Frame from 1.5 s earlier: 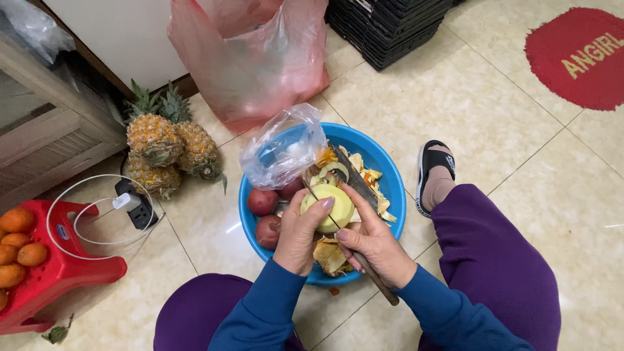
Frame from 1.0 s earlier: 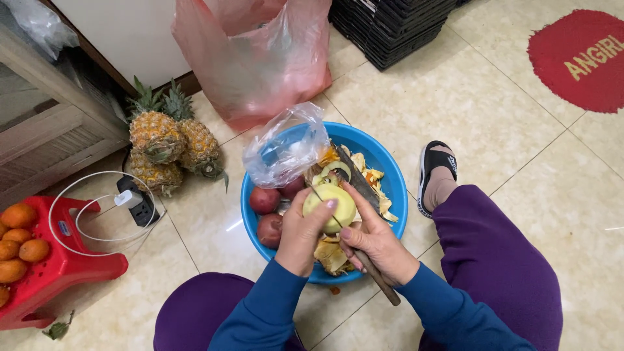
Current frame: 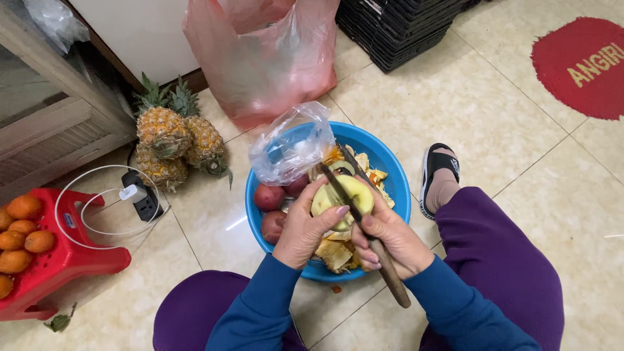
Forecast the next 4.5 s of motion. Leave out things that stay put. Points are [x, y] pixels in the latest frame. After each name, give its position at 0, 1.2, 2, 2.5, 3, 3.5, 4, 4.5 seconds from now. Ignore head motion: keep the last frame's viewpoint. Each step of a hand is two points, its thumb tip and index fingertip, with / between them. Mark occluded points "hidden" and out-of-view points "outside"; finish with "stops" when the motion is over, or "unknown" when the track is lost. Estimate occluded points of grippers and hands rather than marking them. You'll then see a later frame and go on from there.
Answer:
wooden-handled knife: [363, 230] [353, 239] [357, 231] [359, 229] [365, 231] [373, 231] [376, 236] [358, 253]
peeled apple: [342, 202] [321, 197] [328, 194] [332, 195] [335, 200] [344, 204] stops
peeled apple wedge: hidden hidden hidden hidden hidden hidden [343, 207] [333, 218]
left hand: [343, 209]/[327, 178] [294, 183]/[321, 174] [332, 213]/[326, 187] [337, 215]/[332, 190] [349, 221]/[333, 199] [338, 233]/[336, 202] [306, 185]/[313, 176] [285, 175]/[296, 172]
right hand: [362, 215]/[357, 175] [351, 245]/[342, 183] [355, 222]/[350, 177] [358, 217]/[351, 177] [365, 221]/[356, 176] [383, 224]/[359, 183] [368, 213]/[367, 197] [333, 235]/[343, 209]

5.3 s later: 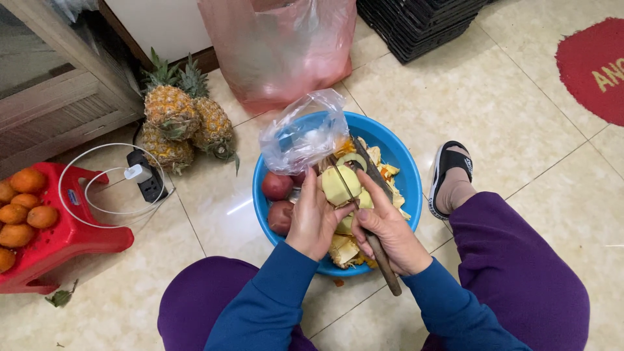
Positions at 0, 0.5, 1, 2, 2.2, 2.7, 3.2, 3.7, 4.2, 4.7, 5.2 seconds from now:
wooden-handled knife: [366, 225] [367, 223] [366, 227] [387, 223] [390, 221] [372, 253] [382, 215] [370, 236] [371, 233] stops
peeled apple wedge: hidden hidden hidden [344, 185] [349, 188] [333, 182] [333, 183] [339, 191] [342, 193] [341, 201] [345, 205]
peeled apple wedge: hidden hidden hidden [360, 181] [362, 182] [355, 216] [358, 221] stops
left hand: [306, 167]/[339, 165] [361, 193]/[341, 172] [359, 192]/[343, 172] [358, 190]/[355, 168] [347, 180]/[352, 177] [324, 171]/[331, 167] [318, 171]/[331, 168] [326, 183]/[341, 179] [331, 185]/[339, 182] [336, 181]/[346, 180] [337, 188]/[350, 180]
right hand: [359, 210]/[360, 171] [362, 207]/[362, 172] [359, 211]/[363, 170] [395, 197]/[376, 166] [399, 197]/[381, 168] [353, 228]/[358, 203] [380, 211]/[376, 179] [345, 244]/[351, 192] [345, 238]/[353, 194] [355, 235]/[355, 190] [363, 226]/[356, 194]

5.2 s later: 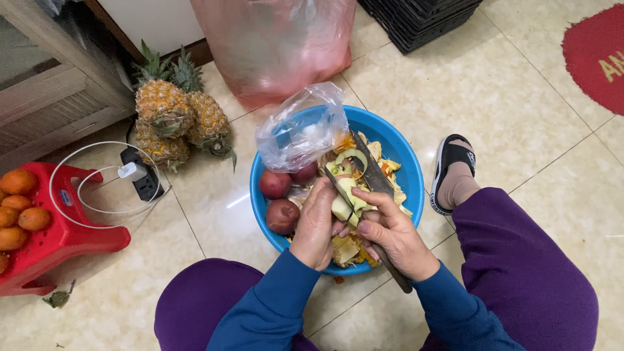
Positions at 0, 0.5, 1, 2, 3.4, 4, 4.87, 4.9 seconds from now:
wooden-handled knife: [367, 230] [373, 229] [374, 227] [372, 226] [409, 210] [414, 207] [419, 200] [419, 198]
peeled apple wedge: [343, 202] [343, 182] [345, 187] [351, 195] [294, 133] stops
peeled apple wedge: [362, 217] [362, 217] [362, 217] [362, 217] [362, 217] [362, 217] [368, 202] [369, 196]
left hand: [335, 185]/[349, 177] [343, 200]/[337, 177] [348, 205]/[344, 177] [348, 208]/[346, 197] [313, 157]/[314, 146] [353, 213]/[360, 208] [366, 214]/[362, 195] [371, 210]/[361, 191]
right hand: [363, 224]/[355, 191] [363, 238]/[364, 180] [361, 234]/[361, 181] [369, 220]/[361, 186] [399, 194]/[411, 162] [404, 196]/[415, 163] [412, 192]/[421, 158] [414, 190]/[423, 156]

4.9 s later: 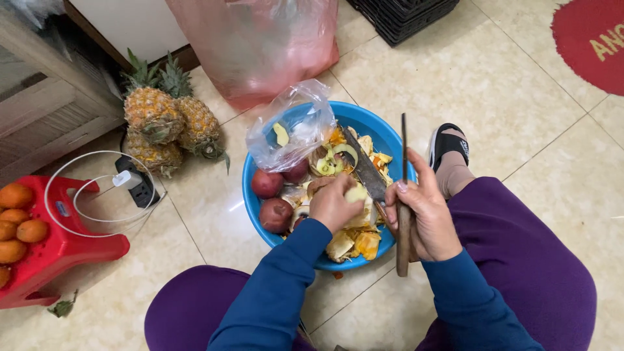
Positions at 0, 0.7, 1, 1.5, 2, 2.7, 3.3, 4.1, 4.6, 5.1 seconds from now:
wooden-handled knife: [404, 193] [389, 238] [385, 238] [378, 227] [376, 225] [376, 224] [374, 218] [391, 229] [393, 221] [394, 215]
peeled apple wedge: [356, 193] [343, 188] [338, 188] [335, 183] [342, 193] [352, 188] [354, 184] [352, 188] [300, 155] [282, 145]
left hand: [362, 207]/[352, 188] [335, 184]/[344, 169] [332, 184]/[341, 169] [321, 178]/[344, 165] [333, 181]/[349, 170] [341, 192]/[338, 172] [349, 207]/[339, 191] [350, 198]/[344, 181] [296, 159]/[285, 154] [322, 177]/[323, 165]
right hand: [397, 186]/[406, 151] [364, 249]/[355, 198] [357, 250]/[350, 198] [361, 239]/[351, 196] [362, 232]/[353, 190] [359, 230]/[365, 177] [359, 220]/[365, 174] [377, 205]/[373, 176] [386, 191]/[385, 176] [389, 190]/[386, 172]

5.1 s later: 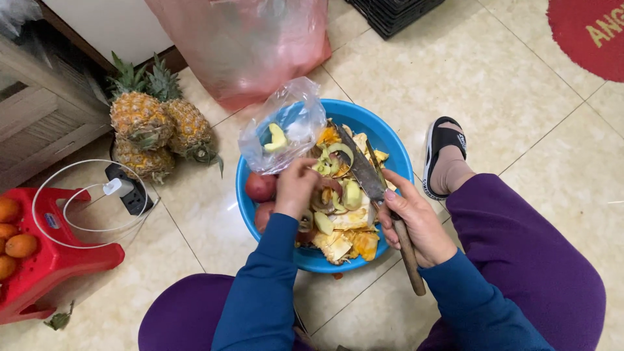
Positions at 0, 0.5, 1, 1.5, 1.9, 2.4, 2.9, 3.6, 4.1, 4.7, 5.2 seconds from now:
wooden-handled knife: [394, 214] [393, 218] [396, 222] [411, 245] [397, 254] [396, 243] [391, 237] [390, 239] [378, 235] [370, 239] [366, 233]
peeled apple wedge: [324, 222] [330, 219] [336, 216] [356, 202] [345, 208] [343, 205] [353, 223] [351, 201] [355, 204] [347, 204] [347, 206]
left hand: [319, 176]/[321, 164] [330, 219]/[316, 214] [334, 223]/[330, 208] [350, 204]/[348, 177] [332, 206]/[337, 182] [333, 217]/[341, 186] [336, 230]/[354, 204] [343, 227]/[339, 185] [348, 223]/[334, 198] [346, 226]/[331, 194] [349, 228]/[334, 199]
right hand: [388, 189]/[384, 170] [385, 194]/[379, 173] [387, 197]/[380, 174] [398, 230]/[384, 191] [377, 268]/[356, 212] [381, 258]/[360, 210] [384, 253]/[363, 208] [365, 249]/[358, 196] [360, 240]/[352, 195] [358, 247]/[350, 192] [356, 237]/[350, 199]

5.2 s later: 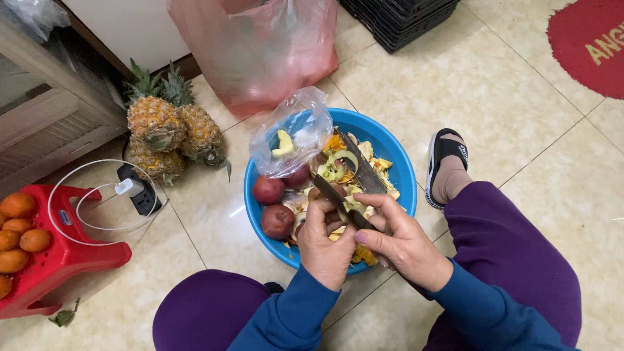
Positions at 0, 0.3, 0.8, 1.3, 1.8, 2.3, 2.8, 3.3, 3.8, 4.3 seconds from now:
wooden-handled knife: [371, 232] [392, 244] [396, 230] [422, 213] [432, 210] [429, 210] [401, 227] [400, 233] [392, 235] [389, 238]
peeled apple: hidden hidden [360, 197] [360, 197] [367, 196] [375, 175] [355, 187] [362, 196] [362, 200] [363, 204]
peeled apple wedge: [353, 204] [349, 203] [290, 151] [301, 135] stops
left hand: [353, 227]/[341, 199] [355, 214]/[339, 196] [296, 155]/[274, 149] [325, 156]/[323, 148] [363, 204]/[356, 192] [356, 189]/[353, 165] [356, 211]/[341, 176] [352, 212]/[349, 179] [354, 221]/[348, 182] [354, 227]/[349, 185]
right hand: [361, 235]/[355, 200] [377, 215]/[366, 188] [387, 207]/[382, 183] [419, 194]/[402, 172] [429, 192]/[412, 169] [430, 192]/[410, 158] [400, 213]/[379, 177] [401, 226]/[383, 175] [392, 233]/[380, 178] [385, 234]/[377, 181]

